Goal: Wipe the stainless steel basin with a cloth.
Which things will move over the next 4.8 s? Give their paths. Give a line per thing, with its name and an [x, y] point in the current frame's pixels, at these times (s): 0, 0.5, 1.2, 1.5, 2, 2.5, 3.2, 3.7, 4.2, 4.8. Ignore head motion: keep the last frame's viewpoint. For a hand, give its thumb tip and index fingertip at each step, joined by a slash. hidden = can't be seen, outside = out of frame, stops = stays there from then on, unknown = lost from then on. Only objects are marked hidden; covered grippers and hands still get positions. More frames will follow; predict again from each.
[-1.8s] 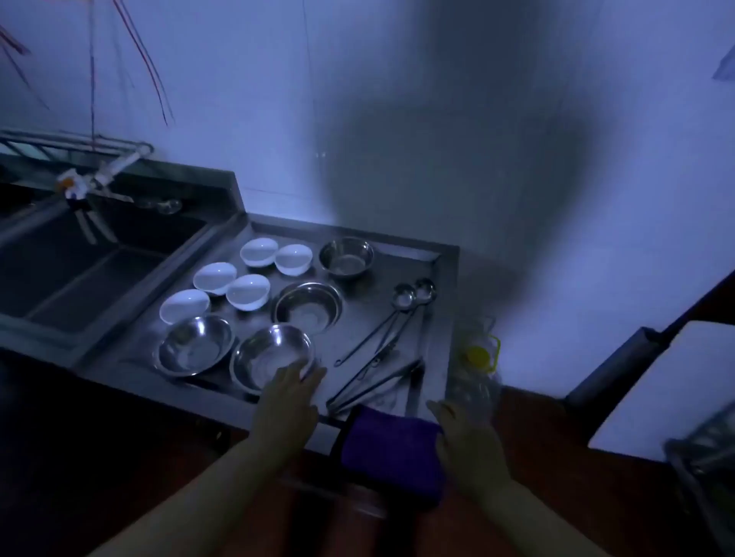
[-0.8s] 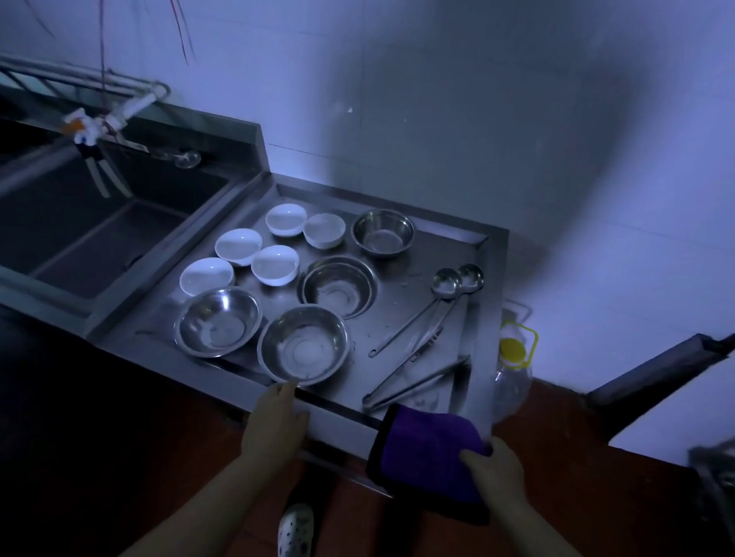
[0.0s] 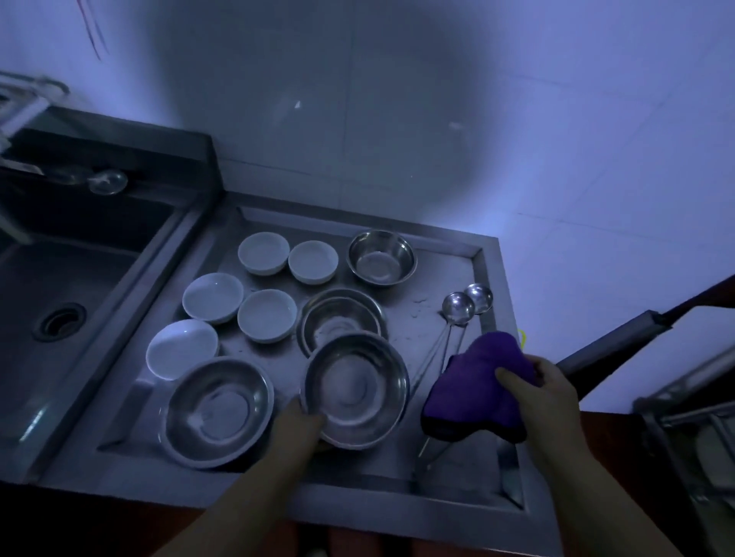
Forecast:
purple cloth: [477, 388] [518, 384] [513, 306] [501, 311] [528, 277] [552, 254] [568, 275] [604, 270] [563, 227] [569, 233]
stainless steel basin: [355, 389] [398, 348] [436, 254] [447, 244] [453, 242] [460, 255] [471, 253] [501, 211] [477, 209] [459, 221]
left hand: [322, 418]/[321, 417] [348, 349]/[355, 315] [401, 270]/[407, 256] [408, 255]/[424, 242] [422, 254]/[436, 233] [431, 259]/[458, 254] [448, 231]/[474, 228] [468, 245]/[490, 228] [459, 225]/[474, 187] [438, 209]/[466, 167]
right hand: [495, 369]/[508, 358] [541, 360]/[561, 345] [422, 324]/[399, 277] [432, 380]/[413, 287] [447, 343]/[421, 280] [486, 332]/[463, 308] [492, 329]/[469, 307] [520, 290]/[490, 269] [509, 265]/[498, 253] [513, 276]/[478, 273]

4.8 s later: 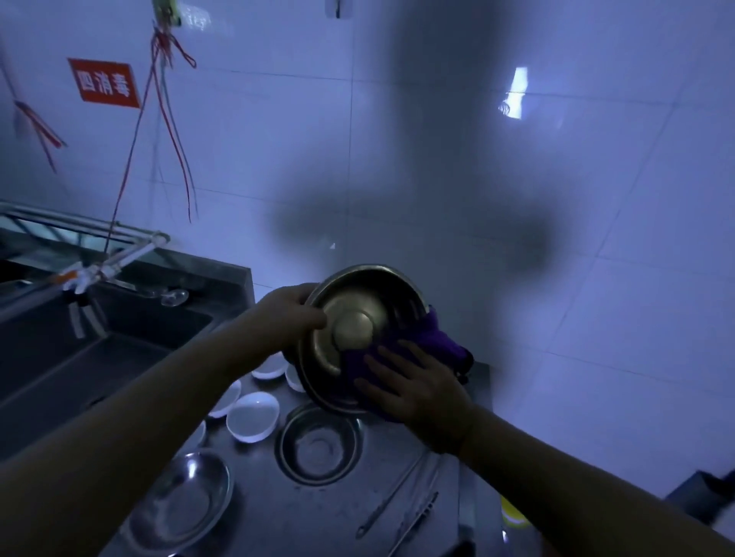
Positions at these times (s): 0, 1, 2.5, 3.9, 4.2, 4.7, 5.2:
purple cloth: [419, 349] [412, 364] [406, 378] [391, 391] [379, 390] [396, 336] [395, 315]
stainless steel basin: [364, 338] [371, 326] [355, 350] [357, 362] [343, 350] [359, 375] [363, 364]
left hand: [317, 326]/[338, 300] [324, 336]/[349, 300] [306, 355]/[323, 329] [309, 332]/[299, 309] [325, 430]/[331, 412] [333, 354]/[350, 363] [330, 336]/[348, 347]
right hand: [380, 380]/[363, 377] [353, 416]/[342, 363] [343, 414]/[314, 368] [398, 409]/[391, 401] [381, 404]/[375, 384] [371, 362]/[394, 322] [392, 325]/[387, 303]

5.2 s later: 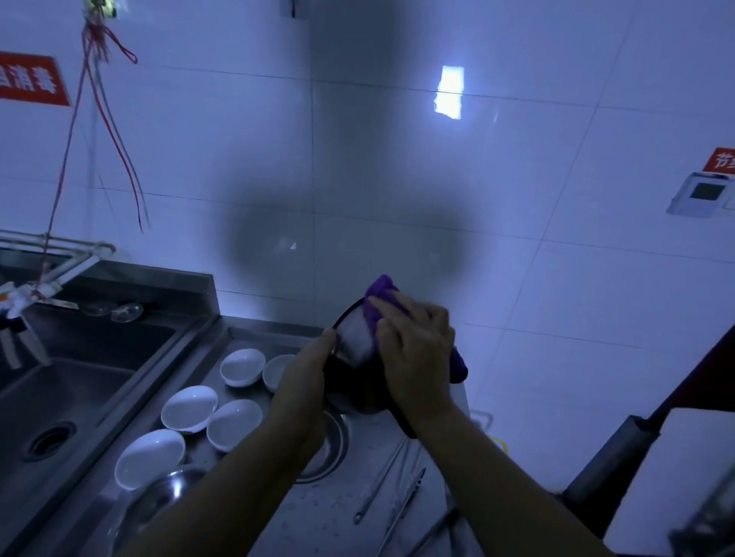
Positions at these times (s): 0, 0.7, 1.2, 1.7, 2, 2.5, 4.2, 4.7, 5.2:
purple cloth: [388, 306] [389, 297] [372, 340] [374, 342] [374, 344] [328, 364] [239, 369] [224, 396] [209, 422]
stainless steel basin: [362, 354] [347, 334] [344, 347] [347, 336] [334, 346] [316, 353] hidden hidden [126, 382]
left hand: [329, 332]/[345, 340] [291, 329]/[327, 331] [300, 338]/[338, 337] [320, 339]/[345, 343] [292, 343]/[314, 341] [262, 357]/[289, 352] unknown
right hand: [388, 315]/[379, 295] [375, 309]/[384, 277] [360, 376]/[353, 341] [324, 380]/[310, 344] [379, 366]/[372, 334] [300, 396]/[295, 369] [244, 356]/[238, 348] unknown

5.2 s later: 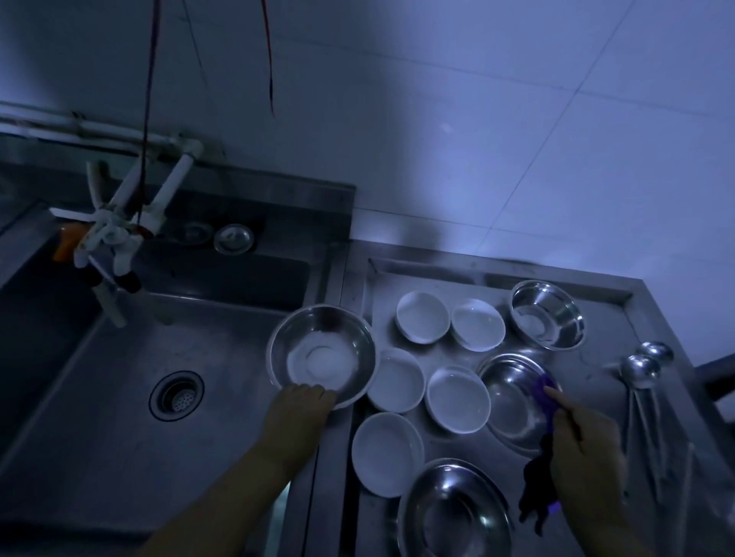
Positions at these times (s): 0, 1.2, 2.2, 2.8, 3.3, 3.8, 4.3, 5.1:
purple cloth: [542, 448] [594, 517] outside outside outside outside outside outside
stainless steel basin: [322, 356] [360, 390] stops
stainless steel basin: [455, 515] [462, 539] [685, 508] outside outside outside outside outside
left hand: [301, 438]/[318, 426] [423, 538]/[421, 541] [629, 500]/[643, 452] outside [711, 461]/outside outside outside [733, 388]/outside
right hand: [561, 414]/[544, 392] [616, 464]/[597, 438] outside outside [724, 489]/[723, 460] [710, 467]/[690, 444] outside [713, 494]/[686, 459]

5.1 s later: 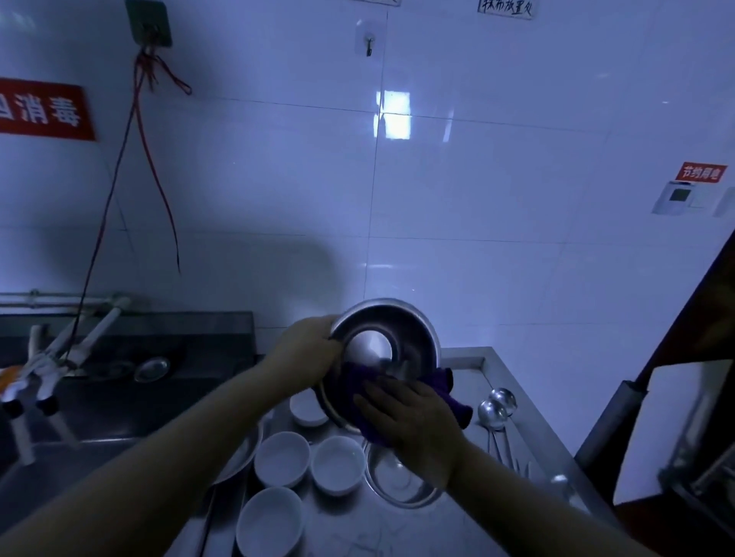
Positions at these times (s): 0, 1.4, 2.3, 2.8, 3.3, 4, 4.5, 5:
purple cloth: [408, 390] [414, 382] [404, 364] [399, 352] [399, 370] [413, 385] [416, 325] [391, 311]
stainless steel basin: [378, 363] [376, 371] [371, 327] [365, 348] [365, 344] [380, 344] [386, 352] [381, 347]
left hand: [335, 347]/[353, 348] [331, 369]/[349, 357] [344, 363]/[345, 350] [316, 360]/[329, 357] [316, 345]/[339, 333] [363, 411]/[371, 386] [369, 351]/[385, 351] [350, 316]/[382, 329]
right hand: [378, 417]/[360, 400] [395, 402]/[382, 399] [374, 370]/[367, 369] [397, 393]/[372, 348] [376, 414]/[334, 364] [418, 401]/[401, 380] [390, 336]/[407, 297] [392, 329]/[378, 309]

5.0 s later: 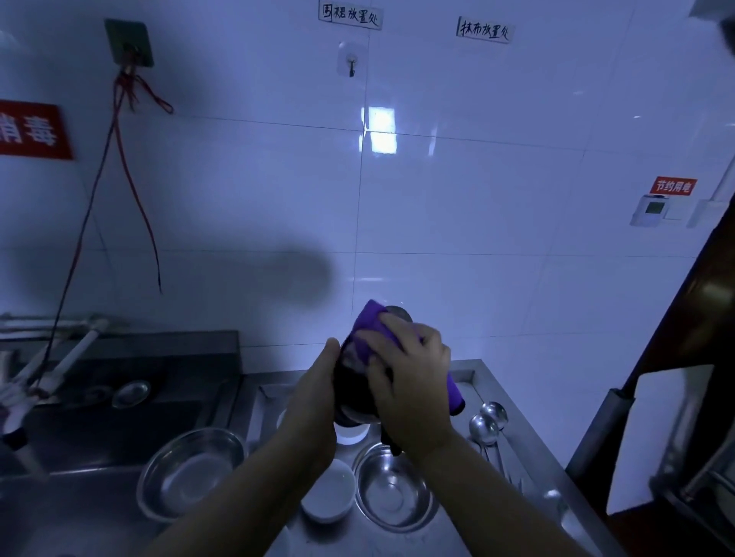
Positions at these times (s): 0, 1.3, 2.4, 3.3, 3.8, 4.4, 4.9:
purple cloth: [377, 333] [399, 346] [410, 362] [304, 431] [311, 497] [323, 518] [378, 499]
stainless steel basin: [367, 370] [368, 358] [357, 351] [217, 388] [193, 427] [173, 460] [188, 457]
left hand: [335, 340]/[368, 351] [343, 351]/[377, 345] [322, 359]/[353, 348] [204, 377]/[210, 385] unknown
right hand: [378, 353]/[363, 331] [363, 369]/[343, 346] [417, 370]/[403, 343] [306, 384]/[289, 368] [322, 452]/[303, 433] [335, 474]/[327, 451] [393, 462]/[379, 437]

